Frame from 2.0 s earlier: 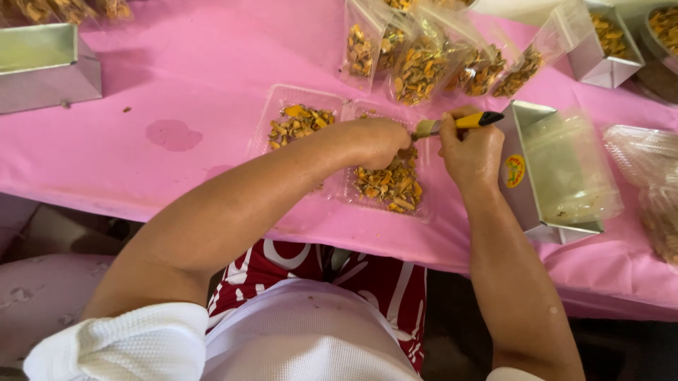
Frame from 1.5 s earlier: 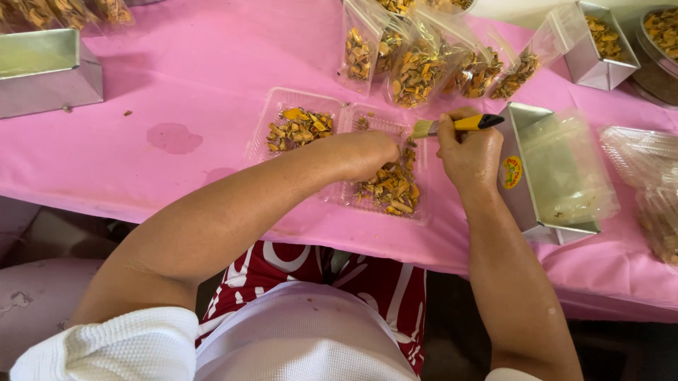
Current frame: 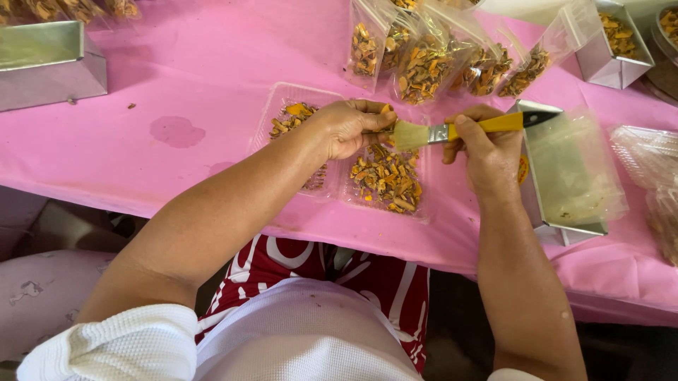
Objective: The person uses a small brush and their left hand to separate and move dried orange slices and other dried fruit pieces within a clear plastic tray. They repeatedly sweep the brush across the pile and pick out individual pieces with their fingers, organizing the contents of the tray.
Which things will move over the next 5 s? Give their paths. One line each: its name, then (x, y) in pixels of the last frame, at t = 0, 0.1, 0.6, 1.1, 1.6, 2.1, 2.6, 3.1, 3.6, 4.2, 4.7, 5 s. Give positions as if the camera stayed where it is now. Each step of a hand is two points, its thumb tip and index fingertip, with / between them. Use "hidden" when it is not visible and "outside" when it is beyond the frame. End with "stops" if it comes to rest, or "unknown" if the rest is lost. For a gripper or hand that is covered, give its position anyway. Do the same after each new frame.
yellow-handled paintbrush: (475, 128) (481, 127) (480, 125) (474, 132) (469, 132) (501, 130) (470, 134) (462, 135) (484, 128) (486, 127) (486, 129) (477, 135)
bunch of dried orange pieces: (386, 125) (389, 126) (386, 122) (381, 125) (386, 115) (389, 119) (384, 132) (385, 112) (323, 109) hidden hidden hidden
bunch of dried orange pieces: hidden hidden hidden hidden hidden hidden hidden hidden hidden hidden (386, 155) (387, 140)
left hand: (396, 119)/(391, 111) (395, 118)/(390, 111) (395, 121)/(393, 112) (392, 117)/(385, 110) (394, 108)/(389, 102) (397, 123)/(387, 99) (387, 143)/(402, 90) (389, 122)/(386, 95) (317, 112)/(336, 98) (391, 193)/(389, 167) (384, 157)/(382, 157) (393, 151)/(395, 136)
right hand: (460, 116)/(454, 118) (466, 115)/(460, 117) (468, 112)/(463, 113) (457, 119)/(449, 119) (455, 121)/(450, 120) (483, 115)/(472, 113) (453, 122)/(444, 121) (448, 123)/(441, 117) (466, 115)/(459, 119) (469, 116)/(461, 115) (468, 116)/(460, 116) (456, 123)/(448, 121)

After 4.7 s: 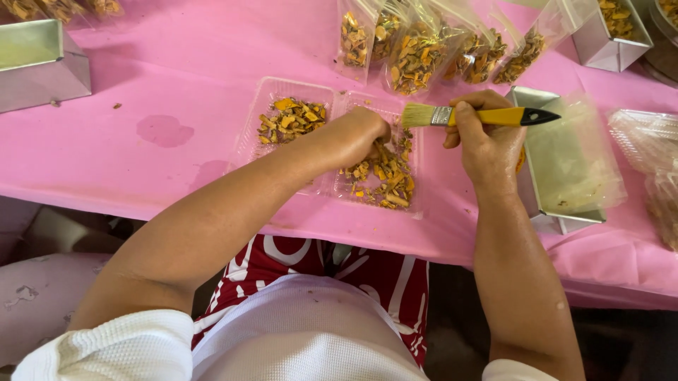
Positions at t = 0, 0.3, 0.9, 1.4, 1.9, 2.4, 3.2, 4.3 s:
yellow-handled paintbrush: (480, 116) (470, 124) (470, 124) (456, 123) (465, 120) (459, 120) (463, 120) (477, 112)
bunch of dried orange pieces: (379, 147) (379, 132) (376, 122) (373, 121) (375, 126) (376, 119) (368, 123) (314, 82)
left hand: (377, 149)/(375, 149) (386, 142)/(388, 127) (380, 122)/(383, 112) (384, 129)/(385, 112) (373, 126)/(389, 76) (379, 132)/(379, 74) (375, 134)/(370, 103) (317, 97)/(330, 68)
right hand: (461, 104)/(453, 104) (448, 111)/(440, 110) (448, 114)/(439, 114) (439, 111)/(435, 112) (447, 110)/(438, 111) (450, 109)/(447, 108) (447, 109)/(440, 108) (460, 98)/(454, 108)

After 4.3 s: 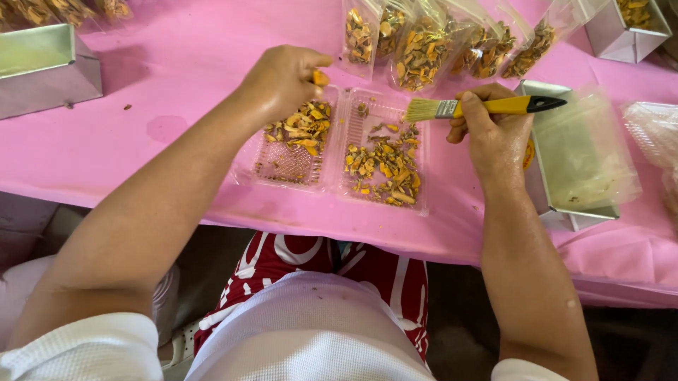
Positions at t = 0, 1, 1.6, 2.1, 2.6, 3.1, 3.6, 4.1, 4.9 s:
yellow-handled paintbrush: (485, 107) (488, 106) (487, 108) (488, 108) (469, 124) (481, 118) (471, 118) (477, 117) (482, 114)
bunch of dried orange pieces: hidden hidden hidden (390, 140) (381, 127) (377, 122) (378, 125) (379, 125) (382, 120)
left hand: (322, 94)/(335, 64) (373, 175)/(383, 162) (377, 179)/(384, 160) (383, 160)/(377, 161) (387, 129)/(384, 119) (381, 122)/(379, 115) (382, 122)/(379, 117) (383, 125)/(382, 118) (386, 129)/(381, 116)
right hand: (467, 93)/(461, 103) (469, 94)/(461, 96) (469, 95)/(461, 96) (470, 94)/(462, 95) (444, 115)/(437, 112) (457, 108)/(453, 109) (450, 109)/(441, 110) (460, 105)/(460, 105) (459, 101)/(449, 96)

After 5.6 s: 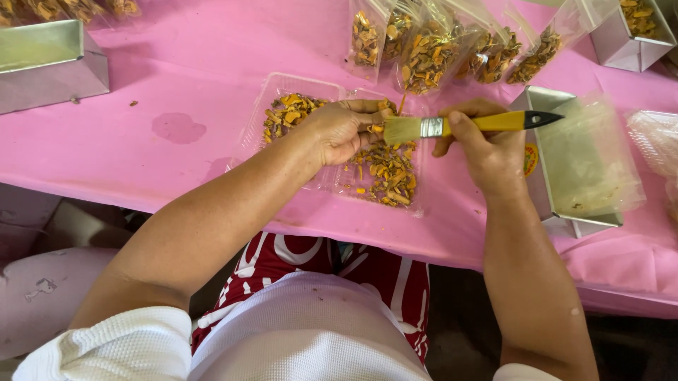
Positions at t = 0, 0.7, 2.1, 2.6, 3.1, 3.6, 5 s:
yellow-handled paintbrush: (472, 125) (462, 121) (446, 129) (448, 127) (449, 125) (479, 117) (478, 117)
bunch of dried orange pieces: (382, 119) (329, 94) hidden hidden hidden hidden hidden
bunch of dried orange pieces: hidden hidden hidden hidden (398, 160) (375, 135) (320, 112)
left hand: (389, 113)/(390, 107) (338, 107)/(341, 97) (351, 128)/(353, 130) (380, 152)/(379, 154) (383, 181)/(394, 166) (378, 141)/(390, 134) (323, 108)/(331, 106)
right hand: (452, 112)/(452, 112) (442, 112)/(435, 115) (436, 126)/(432, 130) (436, 122)/(435, 124) (438, 121)/(437, 122) (457, 105)/(450, 106) (458, 105)/(452, 111)

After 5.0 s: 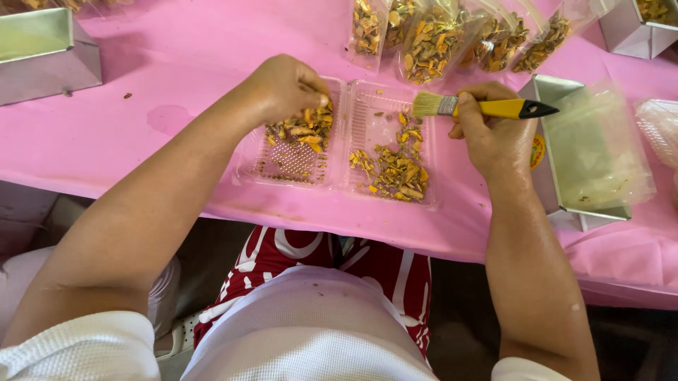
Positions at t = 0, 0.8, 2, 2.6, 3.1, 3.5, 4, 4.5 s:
bunch of dried orange pieces: hidden hidden hidden hidden (408, 172) (410, 168) (392, 127) (396, 130)
left hand: (324, 99)/(331, 96) (406, 115)/(403, 115) (407, 143)/(417, 133) (407, 147)/(422, 136) (397, 186)/(409, 177) (396, 188)/(399, 175) (398, 141)/(395, 131) (404, 127)/(403, 121)
right hand: (464, 95)/(457, 101) (460, 95)/(458, 98) (470, 99)/(465, 101) (467, 99)/(462, 100) (464, 100)/(460, 101) (463, 100)/(459, 102) (474, 88)/(464, 89) (473, 93)/(464, 93)

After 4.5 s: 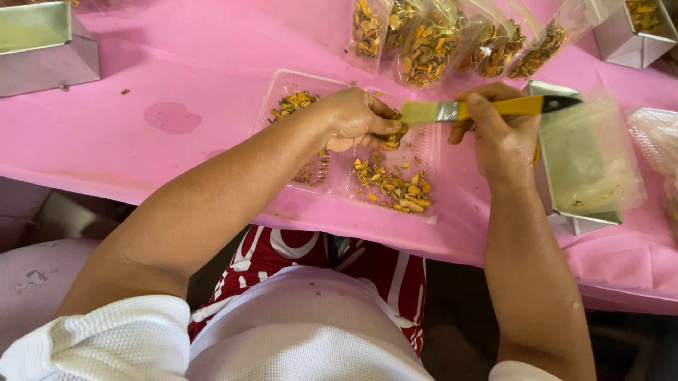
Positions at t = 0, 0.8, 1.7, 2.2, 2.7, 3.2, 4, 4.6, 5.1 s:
yellow-handled paintbrush: (490, 108) (489, 111) (496, 104) (491, 105) (468, 109) (461, 116) stops
bunch of dried orange pieces: (394, 132) (396, 121) (312, 104) hidden hidden hidden hidden hidden hidden
bunch of dried orange pieces: hidden hidden (406, 191) (406, 191) (406, 191) (406, 191) (406, 191) (419, 196) (403, 183)
left hand: (402, 129)/(400, 123) (399, 116)/(402, 115) (311, 115)/(319, 103) (274, 106)/(284, 113) (385, 133)/(397, 125) (376, 138)/(388, 122) (404, 166)/(400, 176) (414, 192)/(418, 189) (394, 185)/(411, 180)
right hand: (470, 97)/(461, 97) (472, 100)/(470, 101) (477, 94)/(471, 100) (472, 96)/(463, 102) (450, 101)/(448, 102) (438, 113)/(436, 114) (452, 106)/(450, 107) stops

